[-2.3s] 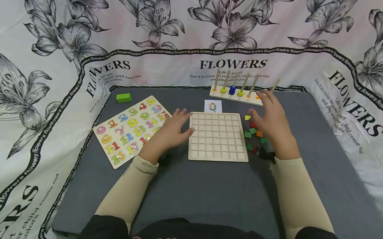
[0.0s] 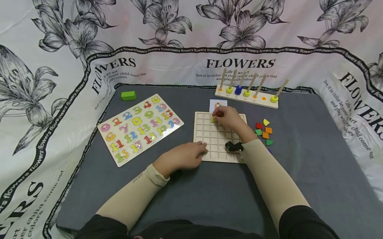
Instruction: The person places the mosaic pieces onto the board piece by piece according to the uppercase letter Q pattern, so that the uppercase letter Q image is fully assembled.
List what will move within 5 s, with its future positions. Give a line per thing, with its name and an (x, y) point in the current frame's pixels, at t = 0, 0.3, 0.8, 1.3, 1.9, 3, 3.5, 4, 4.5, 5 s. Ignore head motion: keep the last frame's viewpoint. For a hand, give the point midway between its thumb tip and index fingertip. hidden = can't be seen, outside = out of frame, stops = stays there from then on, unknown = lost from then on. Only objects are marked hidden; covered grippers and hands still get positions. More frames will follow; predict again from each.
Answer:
red square mosaic piece: (259, 125) (259, 125) (259, 125) (259, 125) (259, 125) (231, 118) (220, 120) stops
right hand: (216, 118) (216, 119) (216, 121) (235, 115) (263, 126) (235, 117) (223, 119) (223, 121) (229, 115) (268, 122)

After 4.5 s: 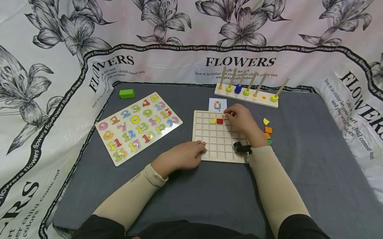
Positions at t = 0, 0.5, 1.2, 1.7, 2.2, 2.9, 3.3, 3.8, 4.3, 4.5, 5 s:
yellow quarter-circle mosaic piece: (266, 121) (266, 122) (269, 122) (228, 116) (226, 121) stops
right hand: (229, 114) (268, 121) (271, 120) (233, 115) (231, 120) (230, 121) (230, 121) (244, 113) (263, 130) stops

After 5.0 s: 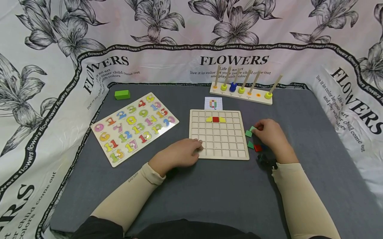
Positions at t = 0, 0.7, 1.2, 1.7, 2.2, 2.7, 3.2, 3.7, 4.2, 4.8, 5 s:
green square mosaic piece: (253, 129) (231, 122) (223, 124) stops
green square mosaic piece: (248, 133) (248, 133) (248, 133) (248, 133) (248, 133) (248, 133) (249, 134) (244, 131) (224, 130) stops
right hand: (256, 129) (235, 120) (226, 122) (225, 124) (231, 119) (253, 130) (251, 135) (247, 131) (227, 129) stops

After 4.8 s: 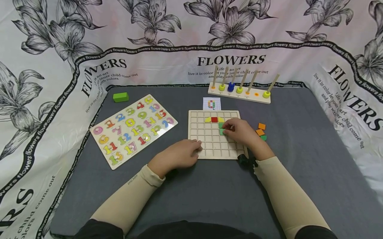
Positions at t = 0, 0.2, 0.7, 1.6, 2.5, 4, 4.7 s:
orange square mosaic piece: (262, 126) (262, 126) (261, 126) (260, 125) (207, 123) stops
orange square mosaic piece: (260, 132) (260, 132) (260, 132) (260, 132) (260, 132) (259, 133) (251, 125)
right hand: (225, 131) (225, 131) (262, 122) (261, 123) (211, 122) (263, 133) (252, 127)

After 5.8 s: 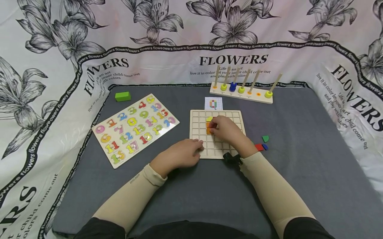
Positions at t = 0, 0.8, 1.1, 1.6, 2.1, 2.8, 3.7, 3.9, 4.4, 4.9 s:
green quarter-circle mosaic piece: (265, 139) (265, 139) (265, 139) (264, 138) (259, 132) (210, 136) stops
right hand: (212, 129) (242, 124) (264, 131) (265, 138) (260, 131) (213, 135) (216, 135) (230, 127) (259, 141) (261, 145)

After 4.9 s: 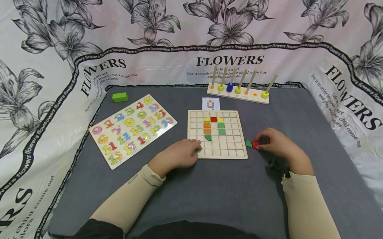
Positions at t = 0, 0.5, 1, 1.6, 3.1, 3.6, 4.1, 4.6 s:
red square mosaic piece: (256, 144) (252, 133) (215, 134) (216, 138) stops
green quarter-circle mosaic piece: (249, 144) (249, 144) hidden hidden (247, 140) (235, 135) (223, 137) (223, 137)
right hand: (258, 145) (254, 134) (219, 134) (218, 137) (248, 141) (238, 131) (226, 134) (227, 136)

